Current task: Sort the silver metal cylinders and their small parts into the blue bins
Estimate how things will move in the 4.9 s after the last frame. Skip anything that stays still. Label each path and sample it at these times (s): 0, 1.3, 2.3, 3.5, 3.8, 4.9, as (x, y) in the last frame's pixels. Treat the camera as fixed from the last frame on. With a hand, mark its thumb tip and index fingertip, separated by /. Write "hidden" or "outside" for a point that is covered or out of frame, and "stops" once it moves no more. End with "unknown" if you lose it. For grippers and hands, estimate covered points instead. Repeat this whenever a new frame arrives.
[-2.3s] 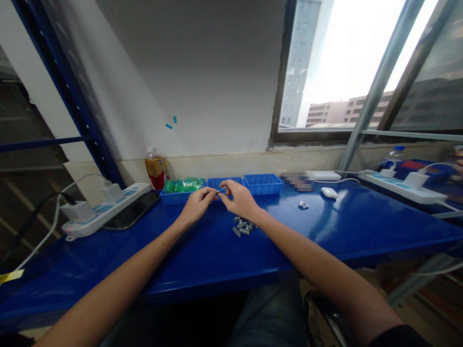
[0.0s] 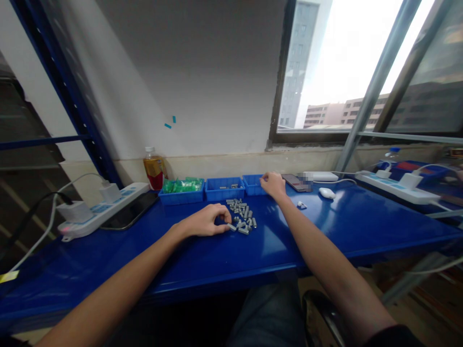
silver metal cylinder: (232, 227) (215, 194) (217, 194) (215, 192) (216, 190) (243, 183)
left hand: (230, 228)/(230, 225) (216, 200)/(217, 192) (216, 198)/(217, 196) (213, 190)/(212, 197) (215, 194)/(215, 191) (228, 223)/(230, 221)
right hand: (262, 179)/(262, 180) (219, 194)/(220, 198) (219, 192)/(221, 198) (217, 194)/(216, 193) (219, 190)/(219, 195) (242, 185)/(245, 187)

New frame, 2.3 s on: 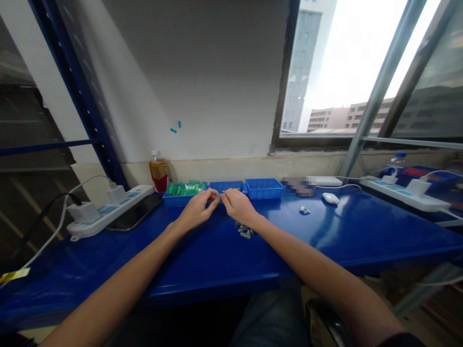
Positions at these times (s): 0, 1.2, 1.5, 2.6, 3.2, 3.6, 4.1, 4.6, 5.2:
silver metal cylinder: (220, 198) (218, 195) (218, 193) (246, 187) hidden hidden hidden hidden hidden
small silver screw: hidden hidden hidden hidden hidden (235, 215) (220, 201) stops
left hand: (219, 201)/(219, 199) (216, 193)/(215, 201) (218, 198)/(218, 194) (231, 227)/(232, 225) (228, 224)/(235, 222) (231, 221)/(237, 221) (221, 204)/(220, 206) (222, 201)/(219, 203) (220, 198)/(219, 197)
right hand: (222, 196)/(223, 202) (220, 198)/(219, 196) (222, 194)/(222, 198) (245, 189)/(247, 191) (241, 190)/(240, 194) (233, 199)/(229, 196) (225, 205)/(222, 203) (225, 204)/(222, 205) (223, 200)/(222, 202)

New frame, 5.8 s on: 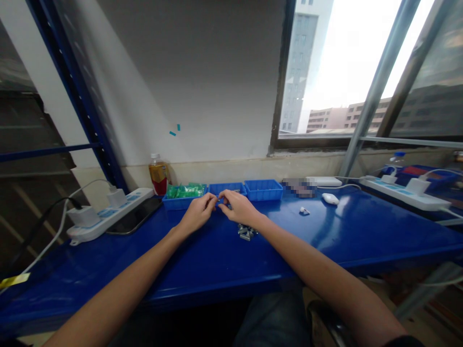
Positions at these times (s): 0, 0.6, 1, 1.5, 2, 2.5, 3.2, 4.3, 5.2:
small silver screw: (218, 200) (219, 202) (218, 199) (247, 181) (269, 180) hidden hidden hidden hidden
silver metal cylinder: hidden hidden hidden hidden (241, 230) (238, 225) (218, 200) (220, 202) (229, 189)
left hand: (218, 200)/(218, 205) (221, 205)/(220, 202) (217, 200)/(217, 208) (228, 214)/(227, 218) (240, 234)/(244, 233) (237, 230)/(237, 225) (216, 201)/(214, 209) (218, 202)/(218, 209) (223, 206)/(225, 208)
right hand: (221, 206)/(219, 201) (222, 199)/(224, 206) (222, 202)/(219, 199) (248, 182)/(250, 190) (270, 180)/(271, 184) (261, 182)/(256, 174) (229, 205)/(220, 200) (222, 202)/(222, 203) (232, 188)/(235, 194)

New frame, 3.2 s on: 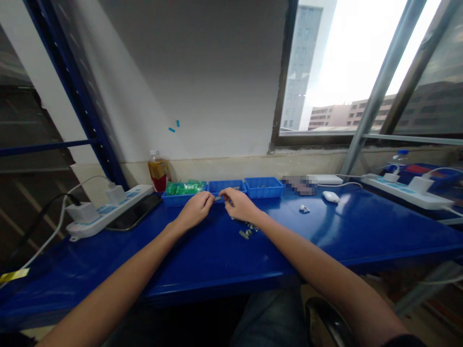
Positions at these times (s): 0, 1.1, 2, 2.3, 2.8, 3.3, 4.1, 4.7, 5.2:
silver metal cylinder: (217, 198) (220, 199) (229, 186) hidden hidden hidden hidden hidden hidden
silver metal cylinder: hidden hidden hidden (233, 212) (224, 208) (217, 196) (217, 196) hidden hidden
small silver screw: hidden hidden hidden hidden hidden hidden hidden (231, 219) (218, 203)
left hand: (215, 198)/(214, 206) (217, 199)/(217, 206) (223, 203)/(224, 205) (228, 219)/(237, 212) (225, 208)/(223, 210) (216, 192)/(215, 203) (216, 195)/(219, 200) (229, 223)/(233, 222) (218, 206)/(216, 203)
right hand: (228, 202)/(220, 197) (222, 200)/(221, 200) (232, 186)/(234, 192) (246, 184)/(247, 184) (237, 189)/(238, 187) (217, 200)/(219, 199) (220, 199)/(219, 196) (245, 183)/(246, 183) (222, 205)/(222, 204)

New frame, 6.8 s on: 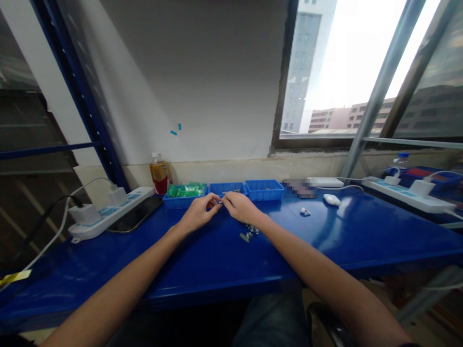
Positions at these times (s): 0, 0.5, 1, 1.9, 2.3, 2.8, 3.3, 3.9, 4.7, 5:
small silver screw: (220, 201) (221, 199) (261, 179) hidden hidden hidden hidden hidden hidden hidden
silver metal cylinder: hidden hidden hidden hidden hidden hidden hidden hidden (205, 221) (210, 207)
left hand: (222, 206)/(221, 203) (222, 202)/(222, 211) (240, 220)/(244, 210) (221, 213)/(230, 214) (216, 211)/(221, 212) (221, 205)/(220, 204) (218, 200)/(218, 208) (218, 200)/(219, 200) (205, 225)/(205, 223) (211, 208)/(210, 212)
right hand: (223, 201)/(223, 205) (226, 197)/(224, 197) (263, 180)/(261, 184) (232, 204)/(227, 206) (229, 215)/(225, 217) (223, 202)/(222, 202) (222, 204)/(219, 202) (223, 200)/(222, 199) (257, 182)/(258, 180) (221, 206)/(220, 204)

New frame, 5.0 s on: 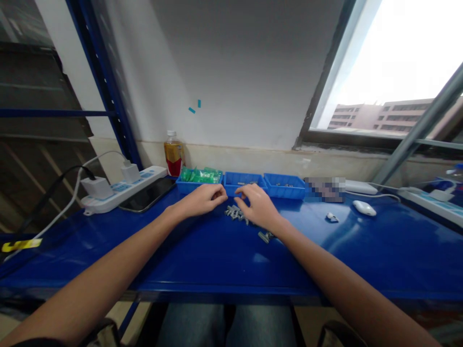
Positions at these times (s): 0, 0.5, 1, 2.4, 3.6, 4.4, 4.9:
silver metal cylinder: (226, 198) (235, 195) (235, 194) hidden hidden hidden hidden
silver metal cylinder: hidden hidden hidden (228, 207) (234, 196) (262, 175) hidden
left hand: (228, 199)/(226, 202) (234, 195)/(235, 199) (236, 196)/(234, 199) (226, 209)/(226, 207) (234, 195)/(231, 200) (226, 207)/(230, 207) (226, 210)/(228, 211)
right hand: (239, 198)/(238, 196) (239, 197)/(237, 199) (238, 198)/(236, 197) (242, 195)/(241, 195) (238, 200)/(236, 194) (265, 176)/(263, 180) (254, 184)/(253, 183)

